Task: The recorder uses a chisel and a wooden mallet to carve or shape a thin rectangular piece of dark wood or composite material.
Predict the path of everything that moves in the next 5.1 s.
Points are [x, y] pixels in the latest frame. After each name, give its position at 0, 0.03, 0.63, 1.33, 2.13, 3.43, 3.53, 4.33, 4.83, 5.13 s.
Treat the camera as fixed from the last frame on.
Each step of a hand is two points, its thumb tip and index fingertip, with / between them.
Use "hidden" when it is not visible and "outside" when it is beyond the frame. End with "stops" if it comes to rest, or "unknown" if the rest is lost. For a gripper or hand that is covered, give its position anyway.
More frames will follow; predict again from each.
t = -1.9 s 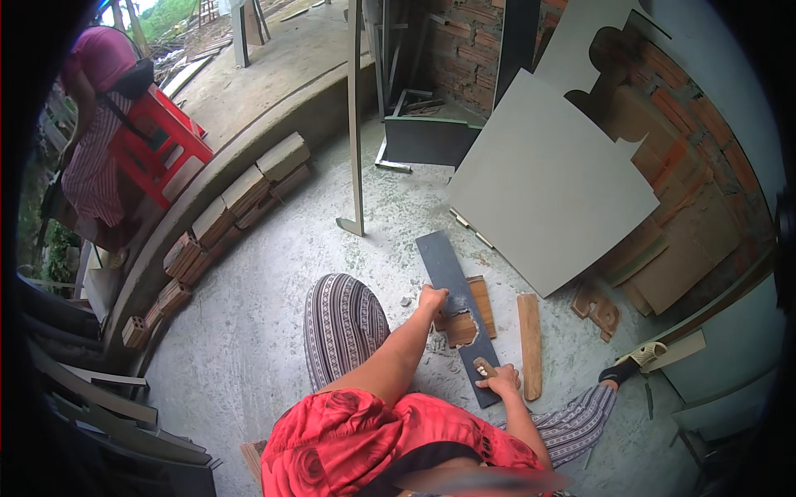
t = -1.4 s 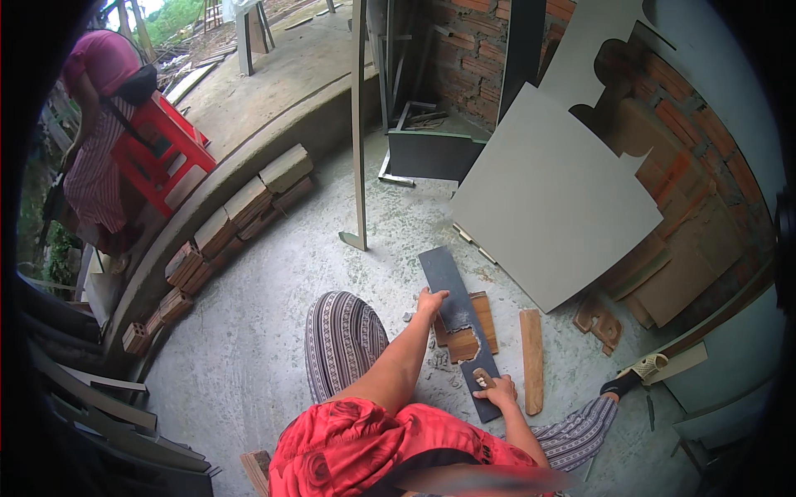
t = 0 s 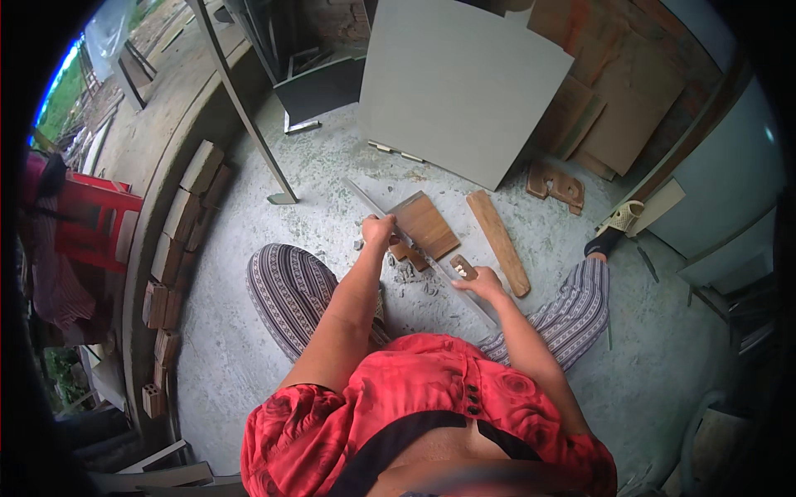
wooden-handled chisel: [465, 270] [465, 273] [466, 284] [465, 287] [469, 238] [392, 209] [393, 207] [393, 205] [390, 210] [392, 204]
long wooden mallet block: [498, 241] [498, 241] [498, 241] [498, 241] [498, 241] [495, 241] [496, 240] [496, 235] [464, 167] [472, 195]
left hand: [393, 217]/[388, 219] [394, 218]/[390, 221] [414, 228]/[408, 235] [406, 224]/[405, 226] [437, 239]/[444, 229] [401, 198]/[390, 197] [401, 197]/[389, 195] stops
right hand: [453, 286]/[466, 282] [453, 288]/[466, 283] [458, 288]/[459, 277] [451, 291]/[454, 279] [453, 251]/[463, 246] [501, 284]/[520, 260] [501, 281]/[520, 257] [496, 265]/[506, 257] [472, 246]/[484, 208] [474, 258]/[483, 228]

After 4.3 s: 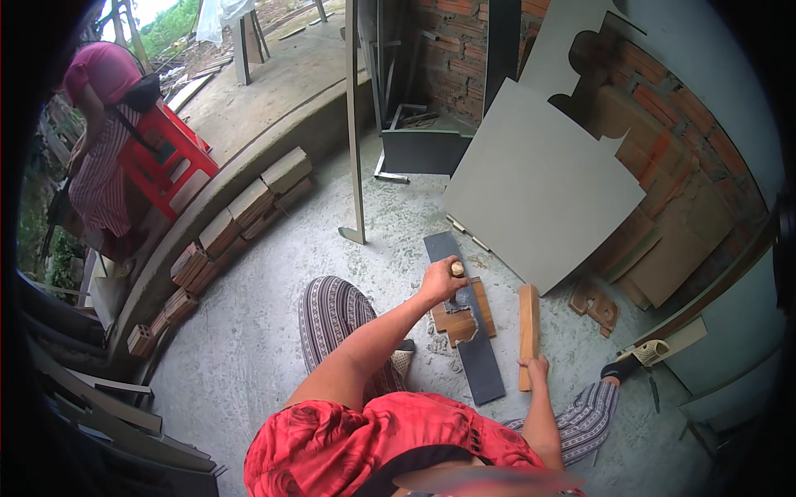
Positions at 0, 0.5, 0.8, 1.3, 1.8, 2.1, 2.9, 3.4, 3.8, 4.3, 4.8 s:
long wooden mallet block: [529, 335] [531, 272] [528, 298] [532, 285] [494, 279] [480, 299] [529, 268] [502, 308] [513, 318] [515, 294] [469, 301]
left hand: [467, 281]/[458, 266] [461, 280]/[452, 270] [464, 278]/[456, 266] [467, 289]/[458, 284] [467, 295]/[465, 281] [467, 292]/[463, 281] [472, 299]/[469, 286] [459, 287]/[459, 277] [461, 290]/[457, 283] [463, 291]/[460, 281] [472, 288]/[468, 278]
right hand: [519, 362]/[530, 357] [517, 339]/[536, 310] [512, 350]/[527, 327] [508, 350]/[530, 322] [485, 353]/[509, 321] [492, 359]/[515, 331] [503, 355]/[532, 317] [489, 358]/[509, 338] [500, 357]/[520, 345] [500, 352]/[522, 327] [482, 354]/[509, 323]

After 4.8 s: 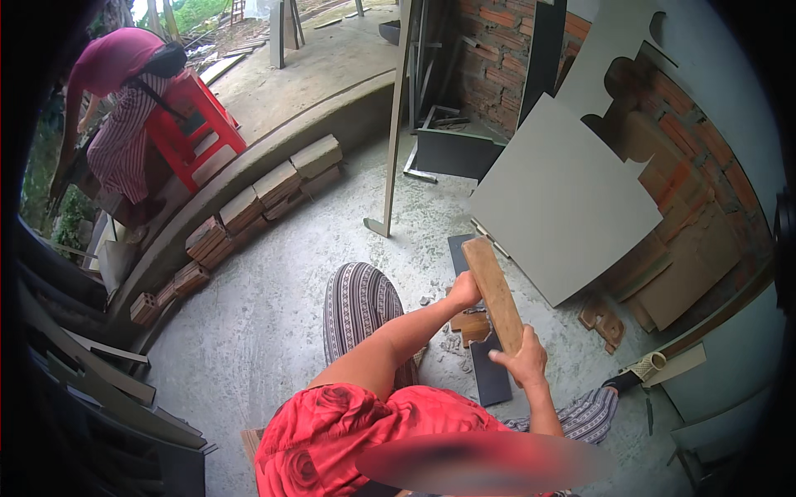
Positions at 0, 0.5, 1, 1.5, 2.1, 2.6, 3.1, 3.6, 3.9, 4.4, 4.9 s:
dark notched rectangular board: [483, 329] [483, 329] [483, 329] [483, 329] [483, 329] [483, 309] [481, 306] [482, 297] [498, 303] [493, 303] [484, 301]
wooden-handled chisel: [481, 283] [485, 282] [484, 283] [489, 285] [486, 284] [491, 257] [436, 226] [421, 217] [425, 221] [418, 219] [425, 220]
long wooden mallet block: [495, 296] [560, 269] [595, 264] [562, 256] [529, 314] [531, 347] stops
left hand: [491, 287]/[488, 278] [490, 292]/[490, 278] [487, 294]/[488, 280] [491, 296]/[490, 284] [490, 296]/[491, 281] [511, 268]/[504, 255] [442, 209]/[438, 214] [428, 200]/[421, 204] [429, 201]/[423, 205] [419, 200]/[414, 203] [427, 201]/[420, 203]
right hand: [499, 350]/[526, 323] [518, 338]/[552, 308] [537, 338]/[577, 303] [526, 340]/[560, 300] [517, 349]/[537, 339] [484, 383]/[514, 356] [473, 389]/[506, 350] [488, 369]/[499, 343] [526, 345]/[490, 348] [502, 354]/[484, 354] [478, 369]/[495, 346]

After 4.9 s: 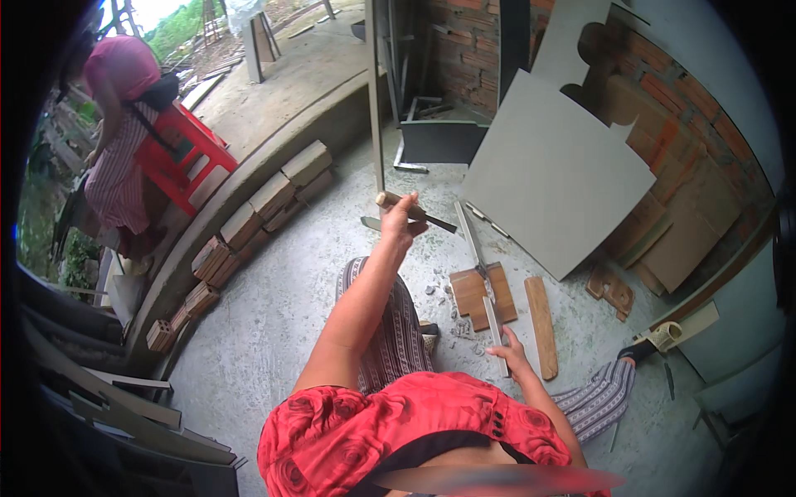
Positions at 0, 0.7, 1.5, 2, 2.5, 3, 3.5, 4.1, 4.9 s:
dark notched rectangular board: [485, 285] [481, 286] [490, 296] [499, 291] [503, 291] [505, 289] [491, 300] stops
wooden-handled chisel: [415, 212] [431, 225] [458, 245] [462, 254] [475, 266] [477, 267] [478, 267] stops
long wooden mallet block: [541, 327] [541, 327] [541, 327] [541, 327] [541, 327] [541, 327] [539, 317] [538, 322] [556, 243]
left hand: [414, 194]/[408, 197] [444, 210]/[439, 217] [469, 240]/[462, 239] [471, 254]/[463, 250] [481, 270]/[478, 255] [482, 273]/[481, 260] [482, 274]/[481, 258] [485, 272]/[482, 259] [491, 278]/[491, 265]
right hand: [489, 352]/[503, 327] [493, 370]/[515, 327] [487, 368]/[508, 328] [482, 365]/[502, 326] [481, 366]/[502, 327] [482, 366]/[503, 328] [533, 351]/[560, 333] [534, 356]/[550, 344] [554, 312]/[536, 295]

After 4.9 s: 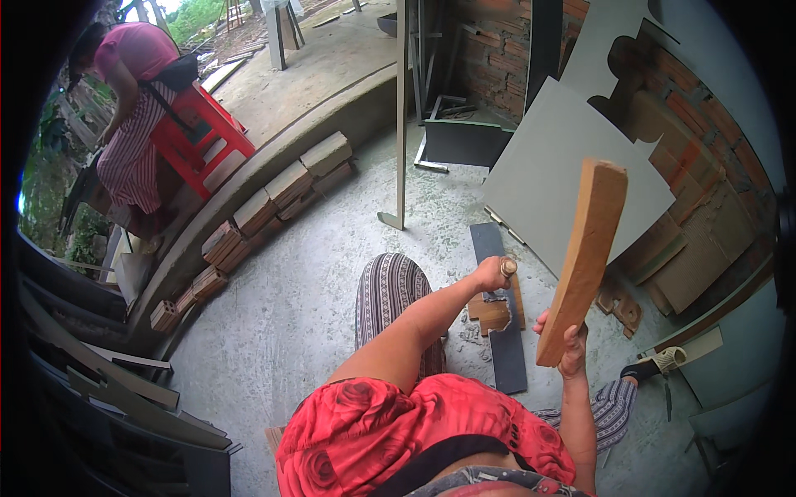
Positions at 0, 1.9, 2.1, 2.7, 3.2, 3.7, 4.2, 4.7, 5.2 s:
long wooden mallet block: [582, 261] [517, 302] [526, 302] [515, 314] [513, 302] [556, 313] [598, 259] [539, 321] [500, 309]
right hand: [571, 329]/[554, 310] [518, 347]/[527, 328] [522, 355]/[526, 338] [512, 361]/[522, 342] [509, 354]/[524, 336] [542, 364]/[543, 348] [560, 351]/[568, 313] [530, 346]/[522, 347] [506, 356]/[506, 338]

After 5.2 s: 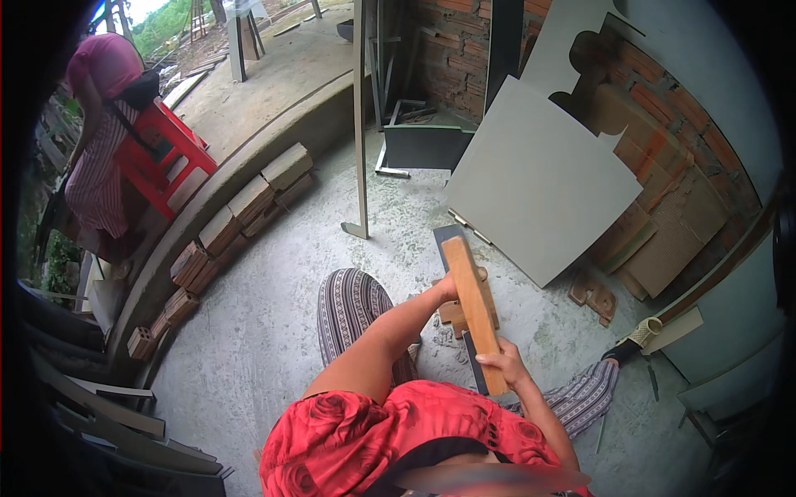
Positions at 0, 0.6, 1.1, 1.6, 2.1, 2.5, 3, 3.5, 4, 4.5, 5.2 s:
wooden-handled chisel: hidden hidden [471, 284] [472, 284] [473, 285] [469, 277] [426, 217] [475, 242] [454, 235] [439, 232] [441, 233]
long wooden mallet block: [474, 312] [470, 306] [491, 304] [481, 306] [520, 310] [518, 337] stops
left hand: [474, 291]/[479, 279] [469, 290]/[474, 275] [478, 294]/[483, 280] [483, 294]/[485, 285] [478, 295]/[478, 285] [486, 277]/[479, 269] [411, 202]/[411, 203] [435, 204]/[457, 221] [392, 196]/[431, 213] [402, 199]/[412, 209] [378, 192]/[414, 209]
right hand: [484, 358]/[482, 340] [483, 355]/[485, 333] [491, 353]/[497, 337] [486, 358]/[493, 337] [510, 346]/[526, 339] [511, 349]/[534, 332] [597, 351]/[608, 340] [558, 345]/[561, 347] stops

